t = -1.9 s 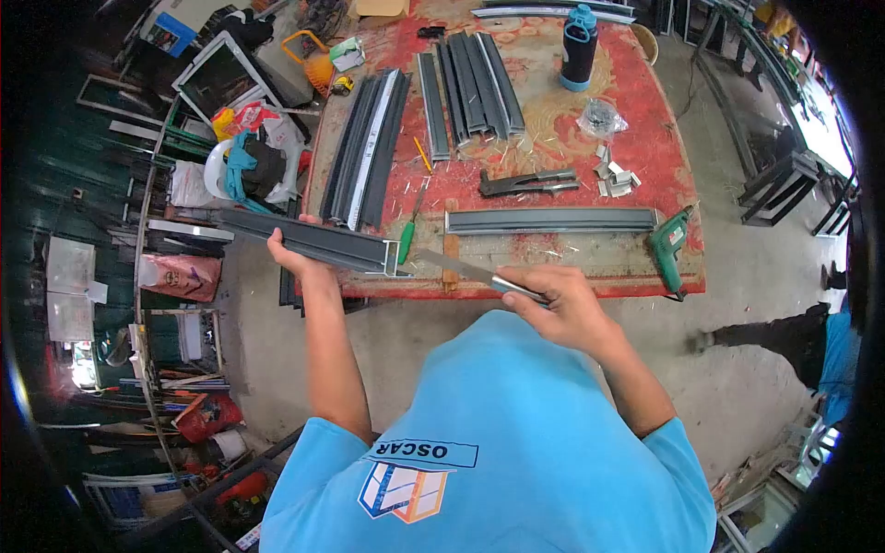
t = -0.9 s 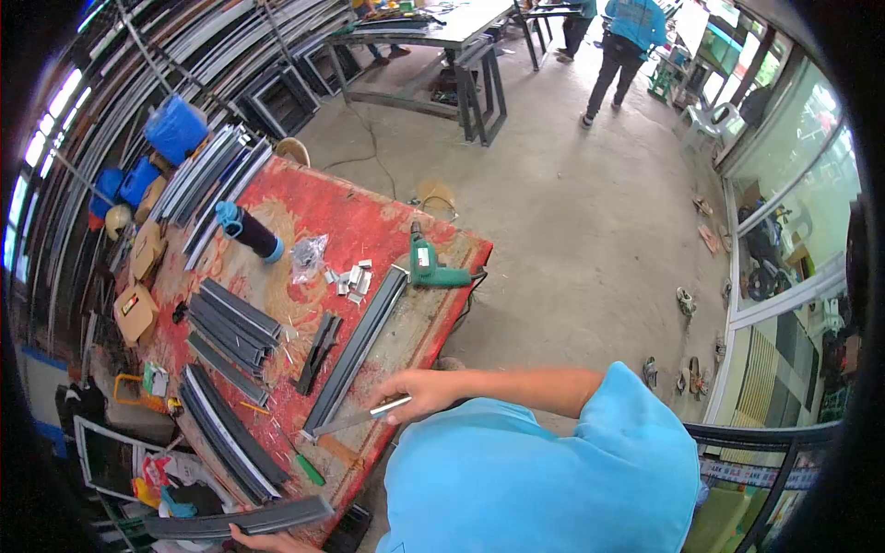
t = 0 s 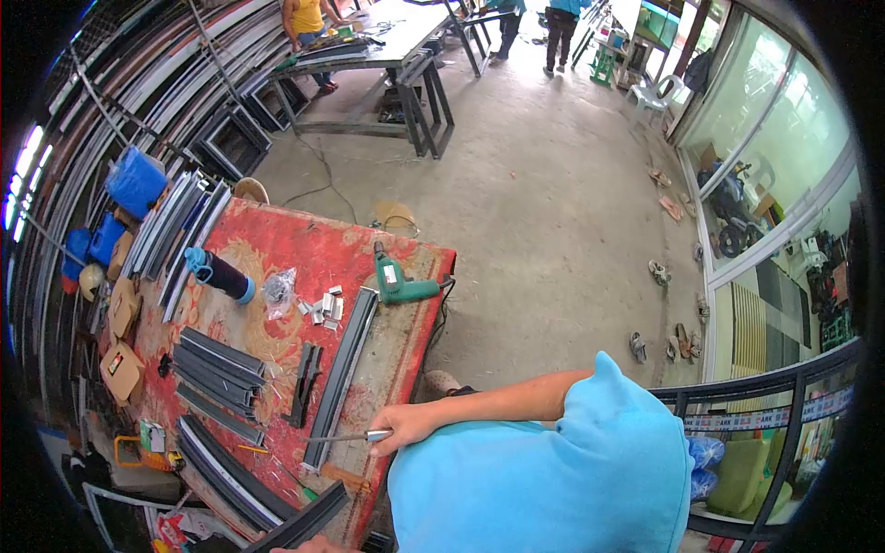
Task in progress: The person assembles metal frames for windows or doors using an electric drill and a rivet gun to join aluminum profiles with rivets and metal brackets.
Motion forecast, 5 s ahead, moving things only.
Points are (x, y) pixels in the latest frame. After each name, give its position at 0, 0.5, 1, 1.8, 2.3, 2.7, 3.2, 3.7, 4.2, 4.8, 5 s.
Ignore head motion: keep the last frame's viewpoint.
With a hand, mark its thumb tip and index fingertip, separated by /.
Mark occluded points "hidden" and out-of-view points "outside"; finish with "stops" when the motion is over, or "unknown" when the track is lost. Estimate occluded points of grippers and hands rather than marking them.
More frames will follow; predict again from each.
dark gray aluminum profile with printed white film: (293, 528) (280, 522) (269, 517) (276, 514) (283, 514) (282, 496) (281, 490) (344, 464) (351, 454) (357, 429) (353, 422)
flat metal file with silver handle: (348, 437) (344, 405) (636, 388) (264, 420) (282, 303) (393, 388) (371, 398) (388, 413) (394, 406) (393, 388) (394, 384)
left hand: (272, 525)/(259, 525) (285, 521)/(266, 520) (276, 512)/(273, 507) (272, 511)/(278, 516) (285, 517)/(279, 511) (300, 497)/(301, 490) (309, 506)/(310, 500) (374, 497)/(350, 498) (379, 483)/(354, 484) (380, 459)/(355, 458) (378, 455)/(354, 457)
right hand: (375, 455)/(395, 445) (363, 448)/(371, 454) (537, 544)/outside (275, 432)/(239, 413) (306, 325)/(292, 322) (412, 385)/(395, 386) (396, 384)/(380, 387) (401, 402)/(389, 406) (405, 391)/(398, 392) (408, 372)/(401, 374) (410, 369)/(403, 370)

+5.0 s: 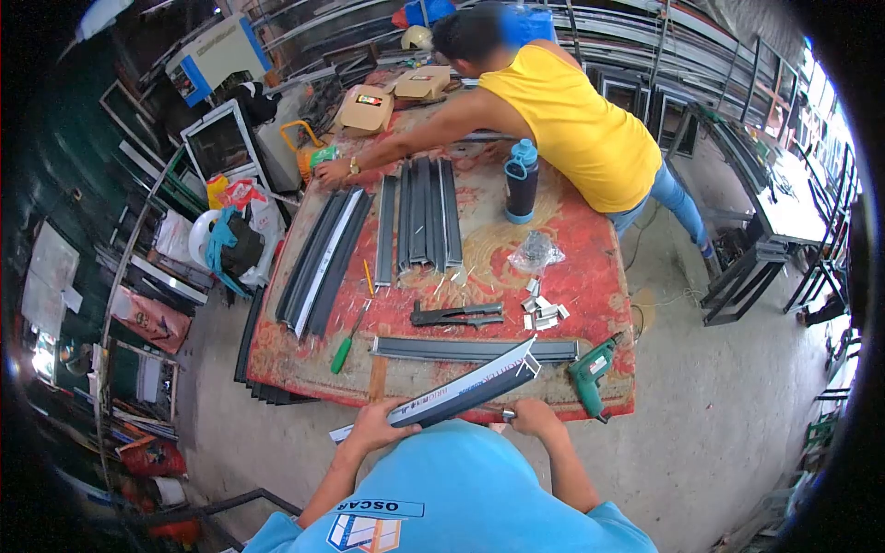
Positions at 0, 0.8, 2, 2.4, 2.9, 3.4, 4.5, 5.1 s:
dark gray aluminum profile with printed white film: (445, 395) (425, 383) (424, 395) (431, 395) (445, 400) (458, 405) (392, 295) (396, 316)
flat metal file with silver handle: (492, 409) (457, 411) hidden hidden hidden hidden (431, 402) (427, 394)
left hand: (420, 430)/(408, 402) (389, 411)/(386, 384) (382, 417)/(391, 391) (387, 415)/(392, 391) (398, 418)/(408, 396) (410, 414)/(422, 393) (369, 345)/(373, 332) (365, 361)/(368, 350)
right hand: (512, 422)/(508, 414) (476, 424)/(473, 416) (450, 450)/(455, 439) (457, 452)/(462, 446) (462, 456)/(465, 454) (462, 457)/(467, 457) (444, 437)/(444, 433) (431, 430)/(436, 427)

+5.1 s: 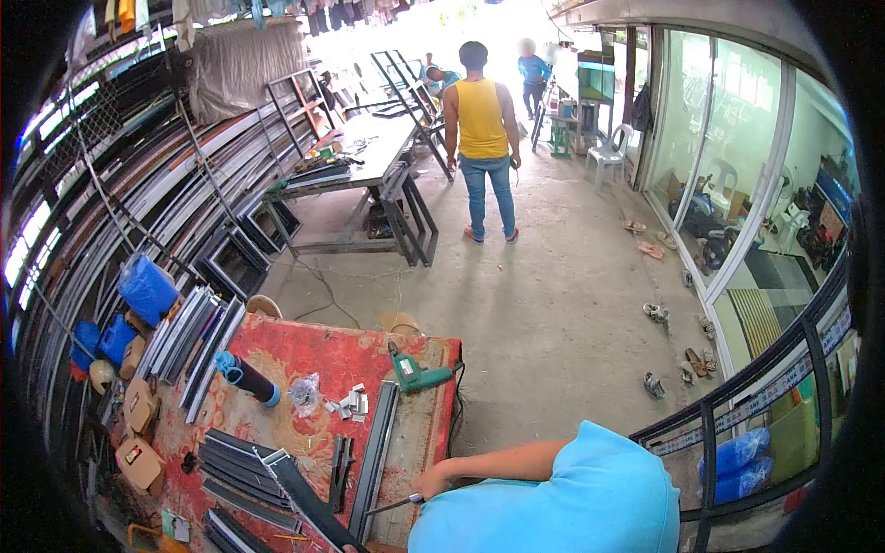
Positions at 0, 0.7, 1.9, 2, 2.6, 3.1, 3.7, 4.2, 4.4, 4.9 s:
dark gray aluminum profile with printed white film: (310, 506) (328, 494) (323, 497) (326, 498) (354, 495) (368, 485) (376, 482) (378, 466) (396, 455) (403, 462)
flat metal file with silver handle: (394, 505) (427, 437) (385, 465) (384, 468) (394, 492) (409, 494) (414, 496) hidden hidden hidden
left hand: (345, 541)/(341, 540) (354, 530)/(346, 526) (348, 532)/(337, 529) (350, 534)/(340, 531) (374, 532)/(363, 528) (380, 524)/(370, 519) (391, 519)/(378, 514) (386, 508)/(375, 500) (398, 500)/(389, 493) (405, 506)/(390, 500)
right hand: (431, 506)/(430, 502) (452, 456)/(460, 455) (398, 473)/(401, 467) (405, 476)/(405, 468) (413, 499)/(410, 493) (431, 501)/(429, 490) (437, 491)/(435, 487) (446, 490)/(438, 482) stops

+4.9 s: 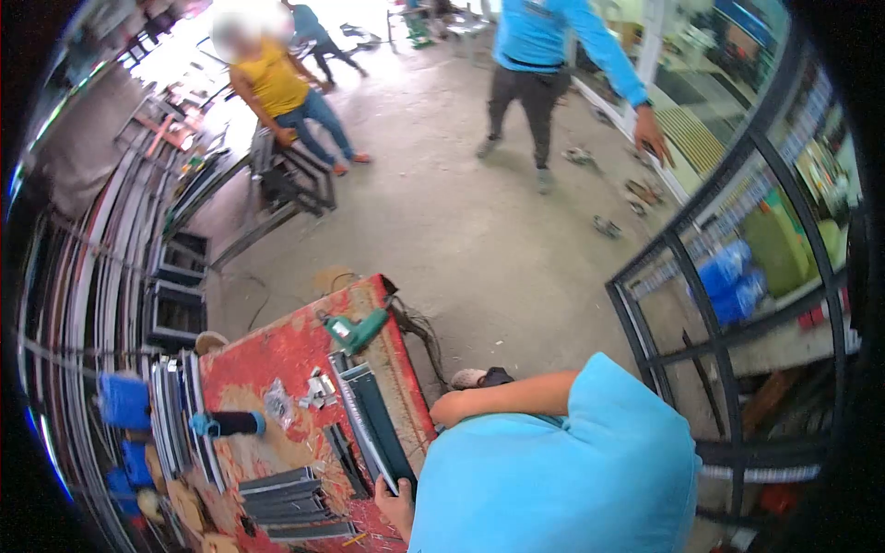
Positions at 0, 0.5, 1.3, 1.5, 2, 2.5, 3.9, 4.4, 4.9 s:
dark gray aluminum profile with printed white film: (379, 433) (381, 462) (379, 471) (365, 495) (343, 526) (354, 534) outside outside outside
flat metal file with silver handle: hidden hidden (421, 470) (412, 450) hidden outside (335, 464) (316, 496) (316, 496)
left hand: (404, 476)/(390, 473) (414, 494)/(401, 494) (414, 497)/(400, 498) (398, 511)/(388, 514) (373, 538)/(372, 535) (381, 547)/(378, 542) outside outside outside
right hand: (446, 431)/(434, 426) (446, 439)/(440, 433) (453, 432)/(449, 429) (441, 431)/(434, 428) outside unknown

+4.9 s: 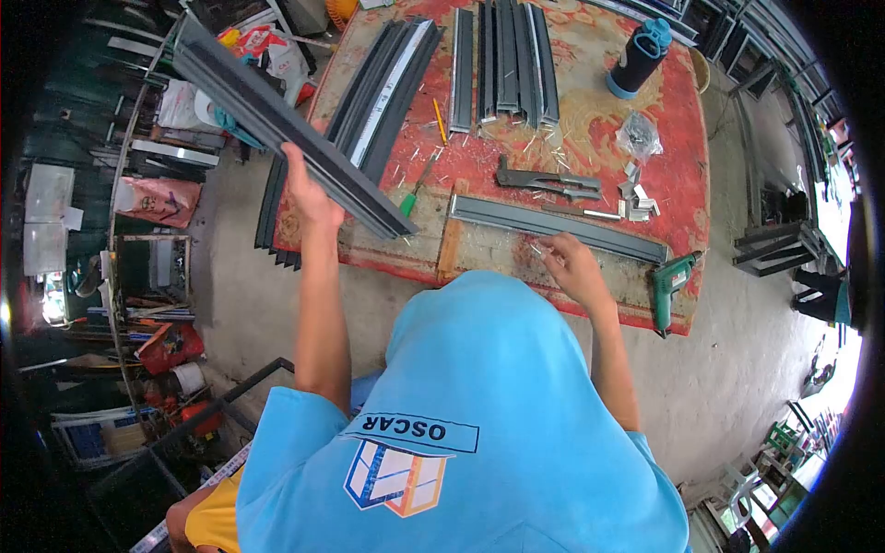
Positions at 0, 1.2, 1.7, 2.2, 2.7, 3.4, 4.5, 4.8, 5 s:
dark gray aluminum profile with printed white film: (297, 138) (421, 174) (383, 107) (402, 118) (415, 131) (393, 140) (369, 151) (379, 154) (391, 148)
left hand: (282, 146)/(319, 124) (430, 196)/(436, 167) (419, 155)/(415, 136) (430, 174)/(426, 152) (444, 191)/(439, 166) (450, 211)/(450, 177) (453, 220)/(459, 196) stops
right hand: (547, 258)/(544, 243) (544, 238)/(549, 202) (575, 239)/(582, 214) (554, 255)/(557, 228) (554, 254)/(558, 227) (556, 260)/(559, 227) stops

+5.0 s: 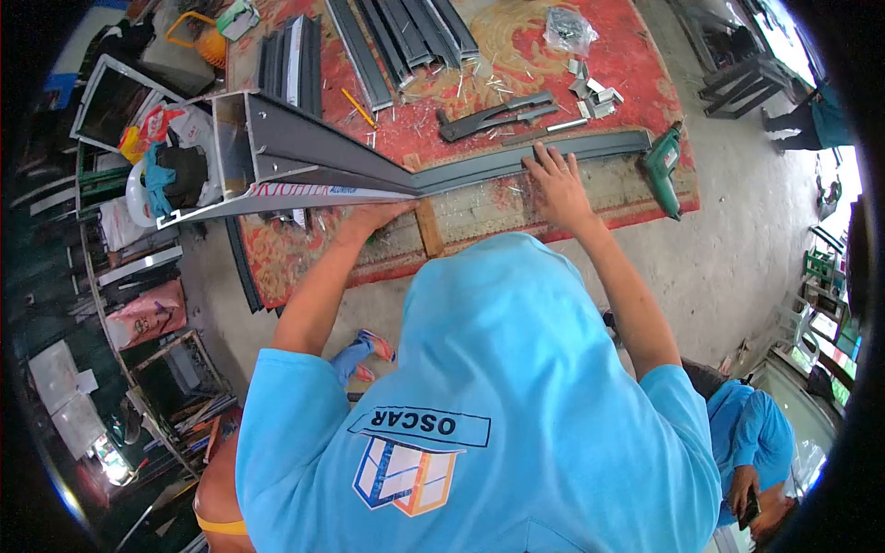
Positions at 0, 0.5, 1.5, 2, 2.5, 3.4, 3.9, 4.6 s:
dark gray aluminum profile with printed white film: (321, 163) (384, 135) (451, 114) (453, 115) (511, 97) (521, 120) (519, 108) (476, 111)
left hand: (416, 206)/(414, 178) (402, 209)/(404, 182) (408, 207)/(407, 174) (405, 207)/(402, 176) (405, 206)/(399, 176) (403, 205)/(397, 198) (401, 207)/(397, 201) (412, 206)/(404, 169)
right hand: (542, 196)/(529, 158) (447, 206)/(435, 188) (428, 199)/(420, 180) (428, 197)/(421, 172) (417, 199)/(406, 170) (421, 199)/(416, 178) (420, 199)/(415, 176) (435, 196)/(413, 172)

